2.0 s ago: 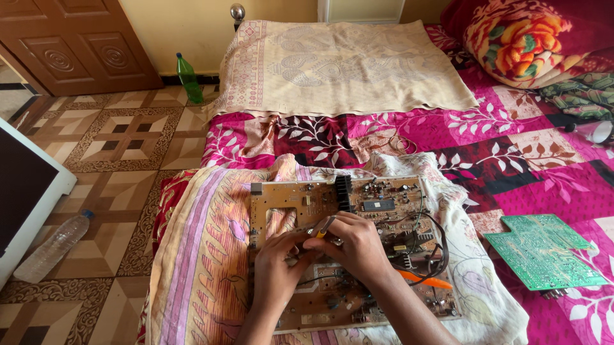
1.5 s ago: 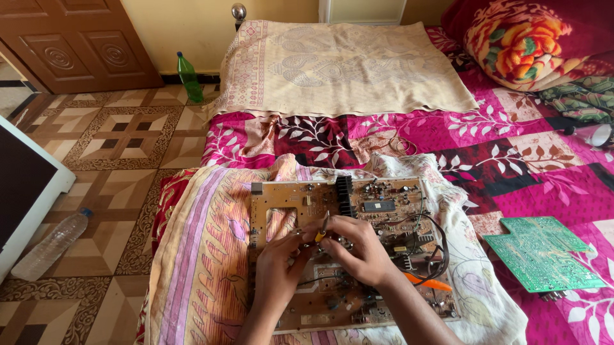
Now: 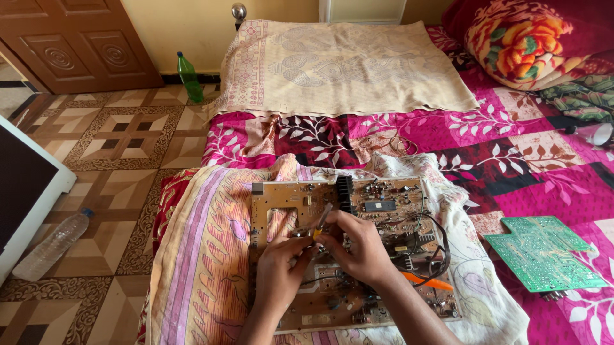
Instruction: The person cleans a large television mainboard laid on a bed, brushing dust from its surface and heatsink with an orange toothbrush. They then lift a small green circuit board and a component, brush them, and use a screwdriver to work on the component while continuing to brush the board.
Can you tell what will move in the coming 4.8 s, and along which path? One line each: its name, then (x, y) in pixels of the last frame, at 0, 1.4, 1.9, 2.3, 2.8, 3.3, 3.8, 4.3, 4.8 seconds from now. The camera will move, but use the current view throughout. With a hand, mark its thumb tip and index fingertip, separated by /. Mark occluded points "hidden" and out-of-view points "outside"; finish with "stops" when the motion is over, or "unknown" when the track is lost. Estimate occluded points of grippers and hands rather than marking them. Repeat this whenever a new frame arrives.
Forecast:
yellow-handled screwdriver: (320, 225) (345, 217) (325, 221) (329, 223) (319, 216) (329, 216) (326, 220) (325, 217) (307, 206)
small wired round socket component: (313, 248) (313, 244) (313, 244) (312, 235) (318, 243) stops
left hand: (314, 252)/(313, 240) (315, 254)/(312, 235) (315, 254)/(305, 225) (314, 236)/(321, 207) (316, 231)/(313, 220) (319, 233)/(319, 224) (320, 234)/(318, 227) (317, 235)/(316, 225) (311, 229)/(316, 218)
right hand: (319, 239)/(321, 226) (330, 222)/(332, 218) (314, 232)/(319, 223) (315, 229)/(327, 220) (319, 229)/(321, 216) (324, 226)/(326, 209) (324, 229)/(324, 213) (328, 225)/(331, 214) (333, 230)/(333, 223)

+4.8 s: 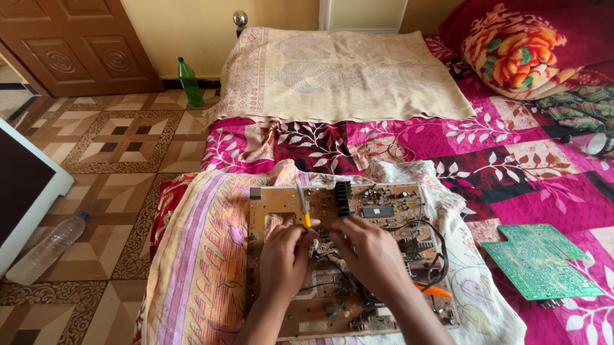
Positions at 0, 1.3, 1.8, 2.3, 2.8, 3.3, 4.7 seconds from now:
orange toothbrush: (426, 289) (380, 249) (351, 221) (350, 242) (357, 245) (393, 205) (437, 184)
yellow-handled screwdriver: (305, 212) (283, 200) (288, 216) (296, 214) (314, 217) (307, 216) (315, 217)
left hand: (309, 234)/(314, 224) (284, 224)/(285, 219) (289, 225)/(284, 224) (293, 224)/(298, 225) (302, 231)/(299, 228) (302, 227)/(301, 227) (308, 231)/(307, 229)
right hand: (331, 236)/(331, 229) (378, 250)/(380, 246) (338, 218)/(335, 207) (349, 245)/(339, 231) (355, 249)/(342, 236) (389, 215)/(394, 193) (453, 206)/(453, 192)

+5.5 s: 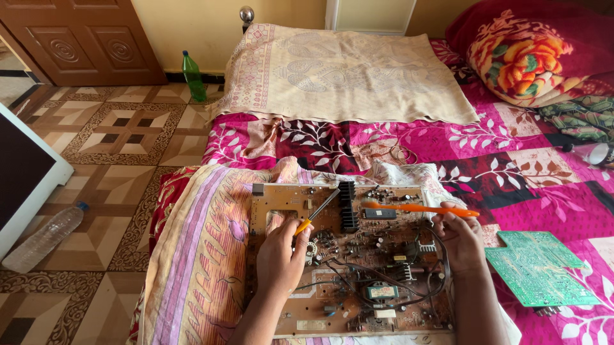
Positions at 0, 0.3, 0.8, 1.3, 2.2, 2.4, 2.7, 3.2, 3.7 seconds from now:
orange toothbrush: (420, 208) (413, 211) (407, 209) (417, 211) (424, 214) (420, 213) (422, 215) (430, 216) (424, 218)
right hand: (451, 212)/(445, 204) (441, 206)/(433, 204) (434, 207)/(431, 205) (445, 205)/(444, 206) (450, 206)/(449, 206) (448, 206)/(447, 206) (450, 205)/(449, 202) (456, 208)/(457, 204) (455, 206)/(450, 209)

